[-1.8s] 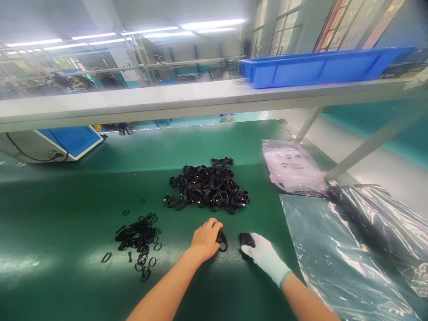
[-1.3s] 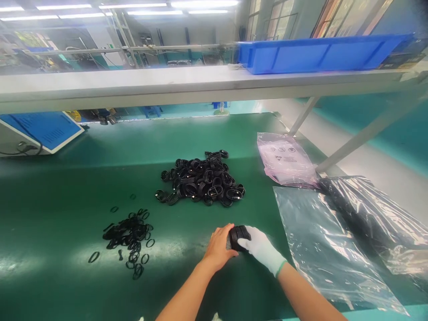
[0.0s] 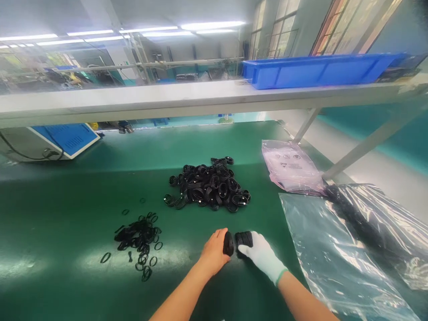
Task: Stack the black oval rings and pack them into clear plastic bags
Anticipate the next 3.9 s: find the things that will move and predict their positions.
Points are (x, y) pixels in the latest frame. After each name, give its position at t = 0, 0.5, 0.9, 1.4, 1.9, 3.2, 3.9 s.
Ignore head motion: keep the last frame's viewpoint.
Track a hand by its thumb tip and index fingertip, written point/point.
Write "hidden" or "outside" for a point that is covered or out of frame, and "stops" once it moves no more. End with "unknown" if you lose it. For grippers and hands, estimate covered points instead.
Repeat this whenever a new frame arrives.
stack of black oval rings: (244, 241) (241, 241) (241, 240) (240, 241) (238, 241) (237, 243) (234, 239)
left hand: (227, 260)/(230, 231) (235, 263)/(234, 233) (237, 202)/(239, 203) (227, 248)/(225, 256) (230, 251)/(228, 258) (232, 265)/(229, 232) (224, 253)/(227, 231)

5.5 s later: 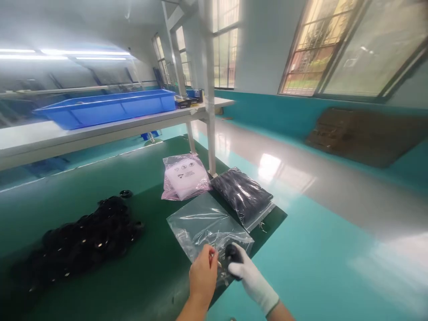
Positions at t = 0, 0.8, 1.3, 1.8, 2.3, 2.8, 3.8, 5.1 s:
stack of black oval rings: (233, 258) (201, 239) (195, 236) (189, 233) (188, 232) (190, 228) stops
clear plastic bag: (209, 234) (209, 257) (209, 258) (209, 260) (204, 256) (202, 257) (201, 254) (190, 271)
right hand: (231, 263)/(232, 245) (201, 251)/(209, 222) unknown

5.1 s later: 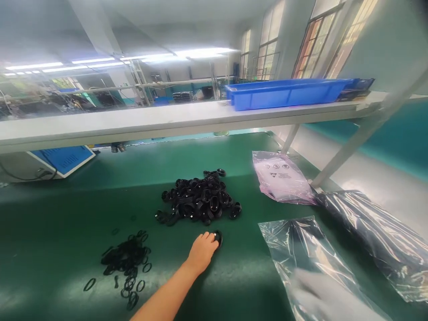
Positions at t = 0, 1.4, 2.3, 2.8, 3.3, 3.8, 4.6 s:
left hand: (212, 244)/(216, 248) (203, 251)/(212, 237) (222, 275)/(218, 242) (214, 248)/(222, 243) (217, 269)/(217, 239) (207, 227)/(208, 225) (211, 275)/(212, 262)

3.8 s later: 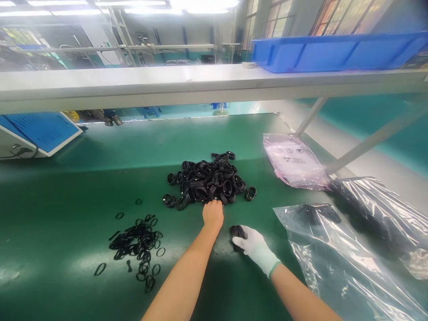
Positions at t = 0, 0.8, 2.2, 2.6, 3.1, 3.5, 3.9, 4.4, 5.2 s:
stack of black oval rings: (237, 236) (234, 239) (234, 239) (232, 239) (229, 239) (228, 240) (230, 239) (226, 241) (227, 240)
black oval ring: hidden hidden (212, 251) (221, 242) hidden hidden hidden hidden hidden
left hand: (220, 211)/(221, 209) (229, 258)/(228, 245) (204, 267)/(215, 253) (222, 262)/(218, 230) (223, 256)/(219, 228) (190, 191)/(194, 190) (209, 242)/(208, 242) (218, 254)/(216, 248) (223, 263)/(219, 230)
right hand: (236, 239)/(235, 229) (234, 240)/(236, 230) (232, 241)/(236, 231) (233, 241)/(235, 232) (226, 243)/(237, 235) stops

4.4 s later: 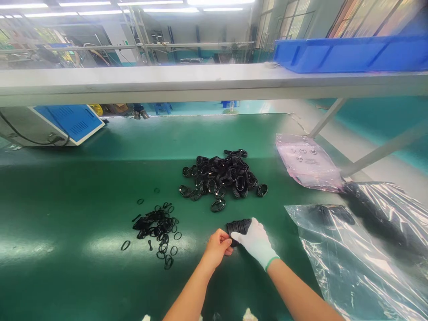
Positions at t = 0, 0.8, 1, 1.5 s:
left hand: (232, 241)/(228, 235) (236, 249)/(232, 219) (233, 250)/(230, 219) (231, 246)/(230, 220)

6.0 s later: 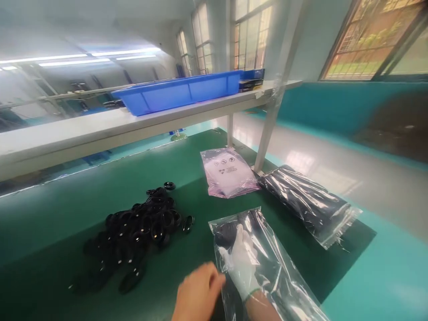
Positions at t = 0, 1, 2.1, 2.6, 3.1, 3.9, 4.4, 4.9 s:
stack of black oval rings: (228, 235) (229, 227) (221, 228) (221, 228) (221, 228) (229, 229) stops
clear plastic bag: (259, 267) (251, 255) (245, 260) (245, 260) (245, 260) (249, 260) stops
left hand: (221, 272)/(219, 281) (227, 216)/(226, 211) unknown
right hand: (225, 247)/(229, 234) (239, 258)/(238, 242) (226, 248)/(219, 246) (222, 249)/(217, 248) (231, 253)/(228, 251) (232, 256)/(229, 246) (233, 256)/(228, 236) (234, 257)/(230, 238)

